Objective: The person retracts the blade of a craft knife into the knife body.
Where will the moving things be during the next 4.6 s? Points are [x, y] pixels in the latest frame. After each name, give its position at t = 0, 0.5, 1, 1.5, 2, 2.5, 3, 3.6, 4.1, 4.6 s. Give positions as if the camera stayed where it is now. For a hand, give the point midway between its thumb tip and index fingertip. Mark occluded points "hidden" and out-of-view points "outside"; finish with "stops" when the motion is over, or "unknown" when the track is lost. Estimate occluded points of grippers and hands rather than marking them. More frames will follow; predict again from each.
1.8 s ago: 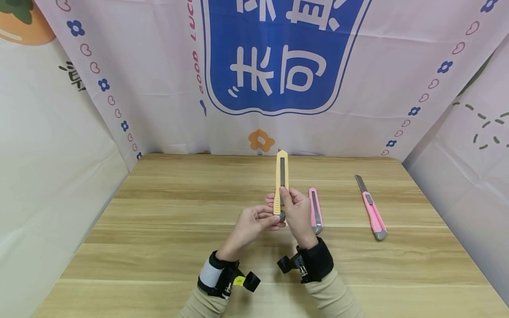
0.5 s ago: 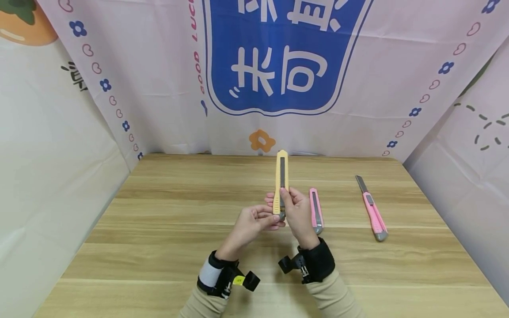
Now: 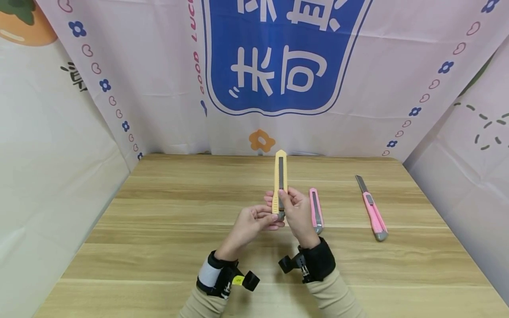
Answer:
yellow craft knife: [280, 185] [280, 185] [279, 185] [280, 183] [282, 183] [283, 182] [317, 181] [346, 205] [345, 211] [344, 211]
right hand: [268, 188] [267, 188] [267, 188] [268, 187] [276, 184] [273, 191] [309, 188] [337, 209] [337, 217] [336, 218]

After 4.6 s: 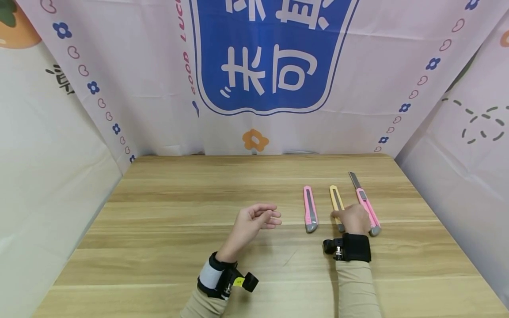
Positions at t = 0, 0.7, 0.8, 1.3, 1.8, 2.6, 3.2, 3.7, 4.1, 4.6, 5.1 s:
pink craft knife: [367, 206] [367, 206] [367, 206] [367, 206] [367, 207] [363, 198] [340, 180] [313, 179] [295, 181] [276, 185] [270, 188]
right hand: [330, 215] [336, 210] [345, 208] [361, 217] [360, 220] [354, 207] [332, 189] [306, 187] [291, 189] [272, 195] [265, 198]

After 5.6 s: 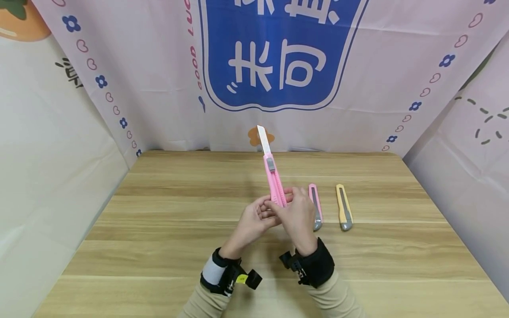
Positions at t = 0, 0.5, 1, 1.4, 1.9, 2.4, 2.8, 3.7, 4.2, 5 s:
pink craft knife: [276, 185] [277, 185] [285, 192] [293, 201] [292, 208] [292, 209] [289, 207] stops
left hand: [273, 207] [273, 208] [279, 218] [285, 227] [284, 235] stops
right hand: [268, 197] [276, 189] [287, 178] [286, 178] [281, 184] [281, 184] [278, 184] stops

